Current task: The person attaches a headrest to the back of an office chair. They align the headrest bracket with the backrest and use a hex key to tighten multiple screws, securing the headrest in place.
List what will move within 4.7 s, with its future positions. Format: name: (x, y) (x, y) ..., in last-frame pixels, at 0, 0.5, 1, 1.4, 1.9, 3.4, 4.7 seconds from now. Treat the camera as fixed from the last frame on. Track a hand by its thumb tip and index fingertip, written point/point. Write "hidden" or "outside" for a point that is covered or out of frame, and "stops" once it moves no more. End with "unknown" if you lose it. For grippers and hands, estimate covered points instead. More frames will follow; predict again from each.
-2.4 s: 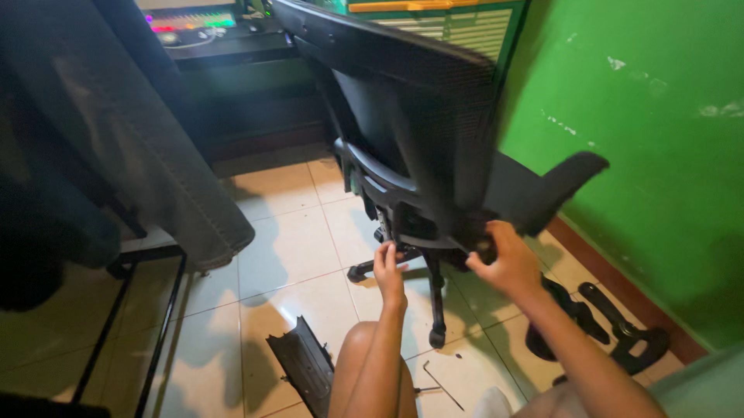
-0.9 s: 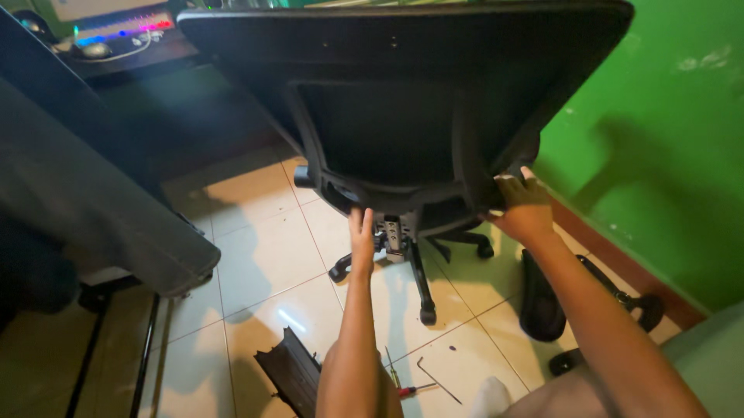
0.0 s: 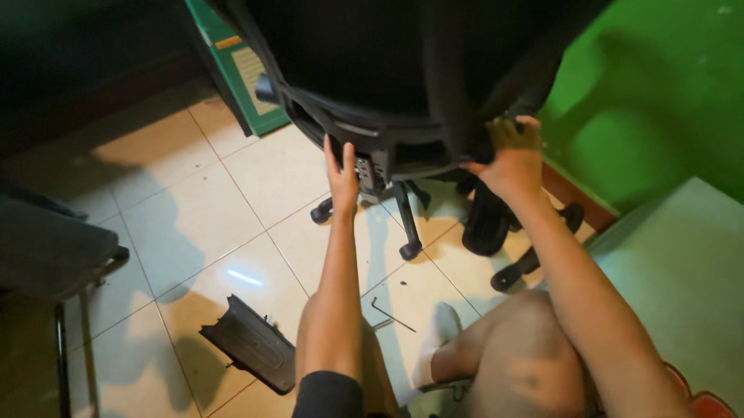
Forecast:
black office chair: (389, 99) (416, 118) (416, 118) (416, 118) (416, 118) (416, 118) (399, 70)
black mesh headrest with bracket: (488, 221) (488, 221) (514, 212) (504, 217) (500, 218) (365, 262) (434, 184)
left hand: (348, 147)/(329, 135) (427, 223)/(421, 219) (475, 254)/(464, 247) (489, 241)/(473, 228) (484, 236)/(479, 232) (315, 287)/(321, 289) (386, 168)/(384, 150)
right hand: (464, 167)/(486, 124) (537, 198)/(534, 199) (510, 221)/(518, 227) (503, 241)/(518, 243) (519, 243)/(505, 250) (406, 246)/(408, 271) (502, 250)/(487, 238)

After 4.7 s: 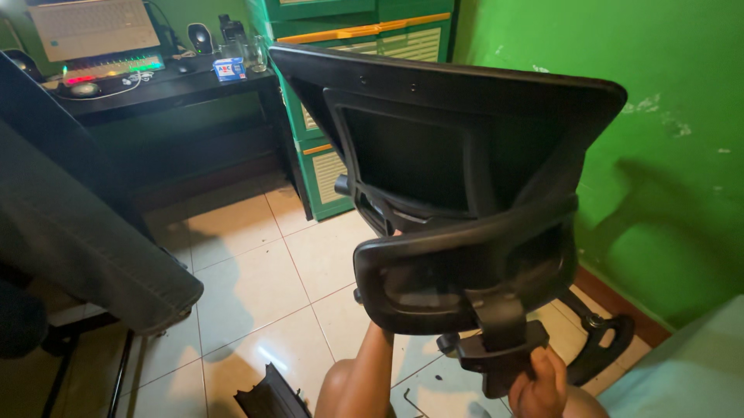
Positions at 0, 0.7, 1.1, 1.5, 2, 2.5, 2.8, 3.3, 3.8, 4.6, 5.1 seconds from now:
black office chair: (442, 180) (473, 228) stops
black mesh headrest with bracket: (471, 276) (494, 172) (555, 77) (558, 67) (496, 35) (479, 16) (477, 25) (487, 34) (467, 32) (489, 51) (491, 70)
left hand: (427, 257)/(426, 242) (456, 257)/(458, 242) (494, 208)/(476, 163) (513, 193)/(505, 163) (453, 166)/(456, 133) (440, 135)/(440, 103) (448, 129)/(439, 98) (447, 150)/(434, 115) (416, 148)/(404, 115) (456, 152)/(440, 121) (474, 147)/(454, 112)
right hand: (542, 350)/(526, 336) (567, 273)/(536, 249) (586, 206)/(564, 174) (594, 196)/(576, 168) (534, 174)/(520, 151) (531, 129)/(506, 117) (529, 122)/(528, 99) (521, 154)/(530, 120) (490, 156)/(508, 119) (536, 145)/(551, 101) (548, 142)/(558, 106)

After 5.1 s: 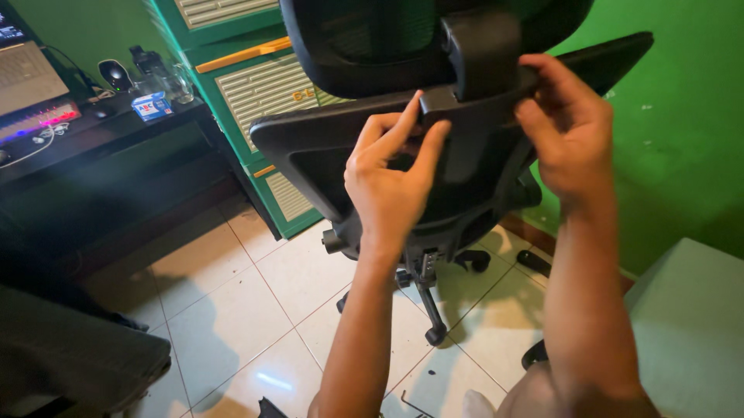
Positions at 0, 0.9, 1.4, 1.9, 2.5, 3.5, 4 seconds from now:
black mesh headrest with bracket: (448, 35) (452, 14) (400, 101) (446, 75) (371, 207) (352, 313) (365, 326)
left hand: (445, 124)/(417, 88) (425, 158)/(411, 129) (370, 179)/(368, 200) (405, 217)/(391, 183) (390, 327)/(380, 271) (376, 363)/(378, 358) (393, 367)/(393, 366)
right hand: (518, 104)/(524, 64) (501, 147)/(520, 104) (471, 174)/(476, 153) (481, 212)/(486, 185) (456, 287)/(452, 253) (403, 398)/(401, 357) (408, 396)/(409, 354)

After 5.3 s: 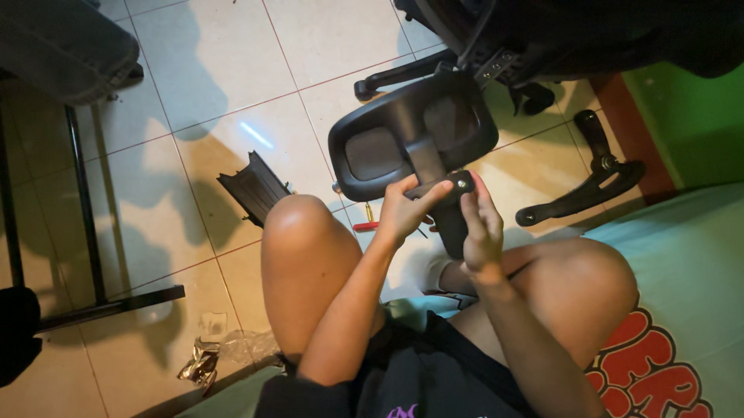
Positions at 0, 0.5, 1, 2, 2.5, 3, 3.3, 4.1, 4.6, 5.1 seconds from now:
black mesh headrest with bracket: (413, 137) (412, 130) (419, 137) (438, 85) hidden hidden hidden hidden hidden hidden
left hand: (448, 186)/(443, 186) (447, 181)/(438, 186) (452, 184)/(448, 191) (459, 243)/(449, 214) outside unknown
right hand: (467, 192)/(468, 167) (472, 198)/(470, 172) (494, 185)/(473, 169) (478, 234)/(470, 206) outside unknown

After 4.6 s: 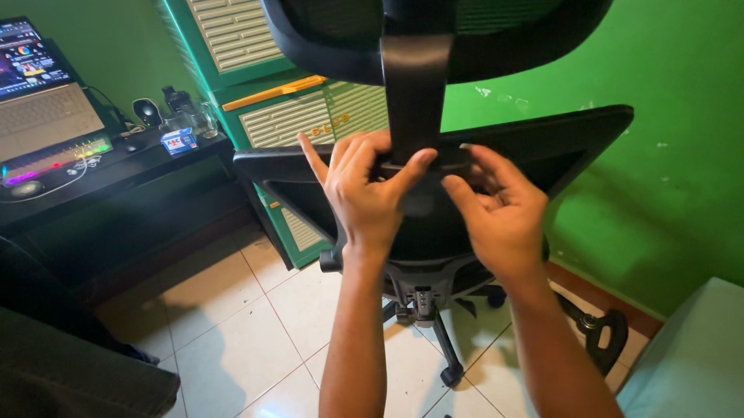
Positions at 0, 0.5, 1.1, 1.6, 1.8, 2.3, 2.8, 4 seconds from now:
black mesh headrest with bracket: (430, 29) (425, 39) (424, 41) (435, 35) (432, 33) (443, 40) (434, 189) (381, 152)
left hand: (433, 151)/(397, 149) (439, 149)/(402, 149) (441, 150)/(406, 151) (446, 151)/(412, 150) (447, 150)/(413, 152) (458, 194)/(414, 181) (409, 254)/(393, 228) (393, 138)/(351, 142)
right hand: (451, 182)/(466, 145) (456, 179)/(470, 145) (460, 178)/(474, 145) (463, 180)/(472, 148) (462, 179)/(472, 145) (477, 223)/(495, 188) (447, 242)/(463, 218) (421, 180)/(455, 109)

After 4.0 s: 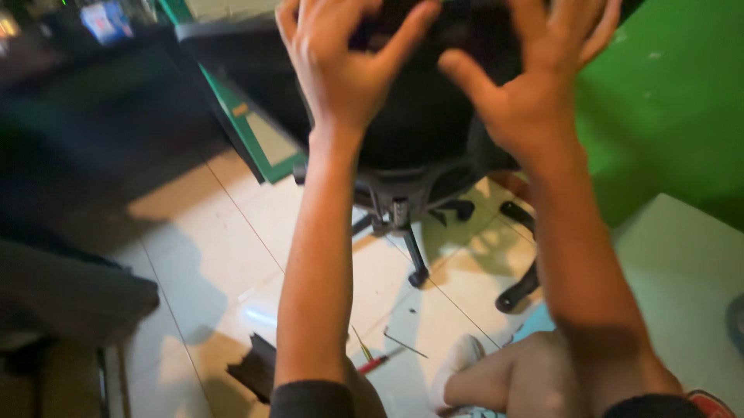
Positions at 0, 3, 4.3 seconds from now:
black mesh headrest with bracket: (413, 29) (420, 60) outside
L-shaped hex key: (403, 345) (408, 300) (589, 87)
left hand: (428, 12)/(382, 16) (462, 31)/(406, 49) outside/(475, 24)
right hand: (450, 62)/outside (428, 314)/(418, 310) (581, 110)/(576, 103)

